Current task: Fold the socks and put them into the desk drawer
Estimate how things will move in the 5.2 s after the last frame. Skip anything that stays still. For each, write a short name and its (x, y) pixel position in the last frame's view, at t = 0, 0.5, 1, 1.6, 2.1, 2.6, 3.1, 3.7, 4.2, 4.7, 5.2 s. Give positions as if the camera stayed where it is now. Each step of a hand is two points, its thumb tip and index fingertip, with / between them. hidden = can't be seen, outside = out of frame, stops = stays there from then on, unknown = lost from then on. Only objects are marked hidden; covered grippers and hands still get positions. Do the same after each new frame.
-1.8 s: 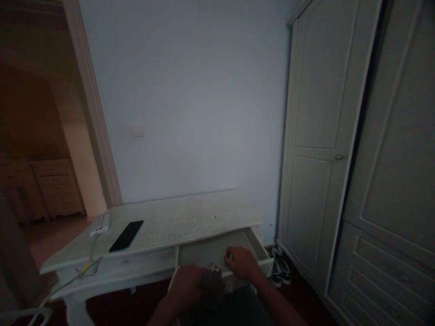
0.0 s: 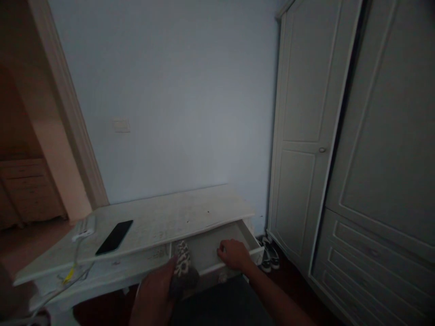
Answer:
grey patterned sock bundle: (183, 272) (199, 274) (207, 271) (208, 272) (209, 273) (217, 252) (225, 259) (243, 245) (265, 258) (254, 272) (242, 274)
left hand: (177, 292)/(185, 264) (193, 281)/(199, 276) (198, 292)/(201, 261) (192, 281)/(207, 260) (204, 284)/(207, 269) (211, 235)/(199, 229) (220, 245)/(221, 239) (206, 281)/(203, 275) (207, 283)/(206, 275) (203, 285)/(206, 272) (203, 288)/(205, 274)
right hand: (219, 249)/(221, 251) (219, 249)/(222, 251) (220, 248)/(221, 250) (220, 247)/(222, 250) (219, 246)/(220, 249) (231, 246)/(224, 235) (221, 251)/(224, 232) (243, 249)/(245, 234) (261, 256)/(268, 251) (252, 270)/(254, 263) (241, 275)/(244, 268)

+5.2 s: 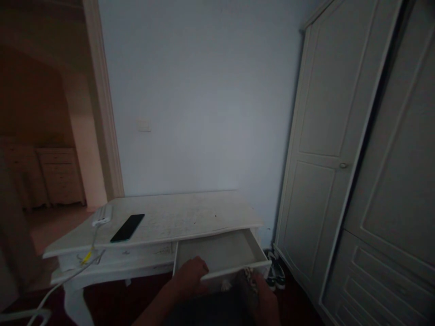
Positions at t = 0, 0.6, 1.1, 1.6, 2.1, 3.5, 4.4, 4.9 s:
grey patterned sock bundle: (245, 287) (267, 276) (220, 285) (250, 278) (269, 273) (230, 287) (208, 279) (218, 277)
left hand: (204, 294)/(207, 280) (206, 292)/(206, 280) (209, 288)/(207, 280) (206, 294)/(207, 280) (205, 295)/(207, 281) (205, 293)/(206, 278) (188, 286)/(196, 260) (208, 271)/(210, 243)
right hand: (245, 288)/(248, 281) (260, 274)/(267, 269) (222, 284)/(222, 279) (244, 279)/(251, 273) (262, 275)/(271, 270) (235, 286)/(237, 280) (206, 267)/(207, 251) (213, 244)/(206, 242)

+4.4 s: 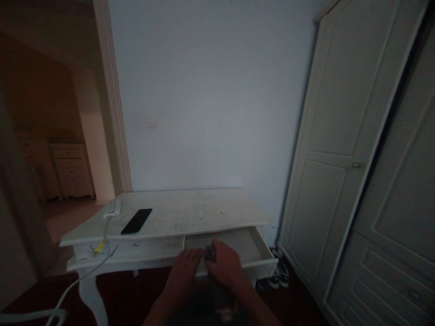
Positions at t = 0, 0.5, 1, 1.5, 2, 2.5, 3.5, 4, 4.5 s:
grey patterned sock bundle: (215, 276) (225, 275) (212, 274) (219, 275) (221, 276) (210, 266) (183, 242) (219, 282) (200, 247)
left hand: (194, 281)/(202, 257) (215, 268)/(216, 241) unknown
right hand: (212, 264)/(214, 248) (220, 242)/(212, 239) (225, 249)/(215, 239) (225, 259)/(218, 244) (231, 255)/(230, 249) (238, 254)/(239, 254) stops

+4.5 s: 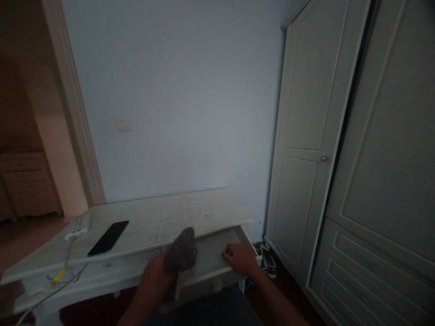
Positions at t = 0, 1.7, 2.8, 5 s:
grey patterned sock bundle: (182, 254) (145, 275) (209, 282) (201, 281)
left hand: (179, 261)/(183, 251) (151, 270)/(152, 269) (206, 301)/(206, 264) (192, 294)/(196, 283)

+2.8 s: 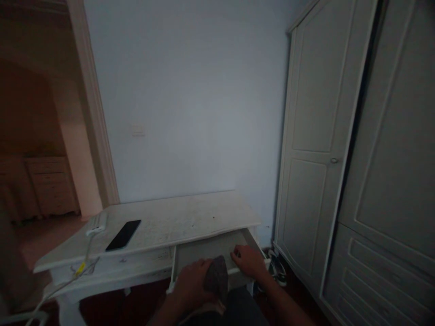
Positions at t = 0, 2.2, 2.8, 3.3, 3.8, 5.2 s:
grey patterned sock bundle: (216, 281) (209, 279) (210, 278) (202, 267) (209, 279) (210, 285)
left hand: (214, 299)/(214, 263) (201, 291)/(204, 281) (210, 293)/(206, 288) (193, 280)/(202, 261) (204, 285)/(204, 286) (198, 291)/(204, 272)

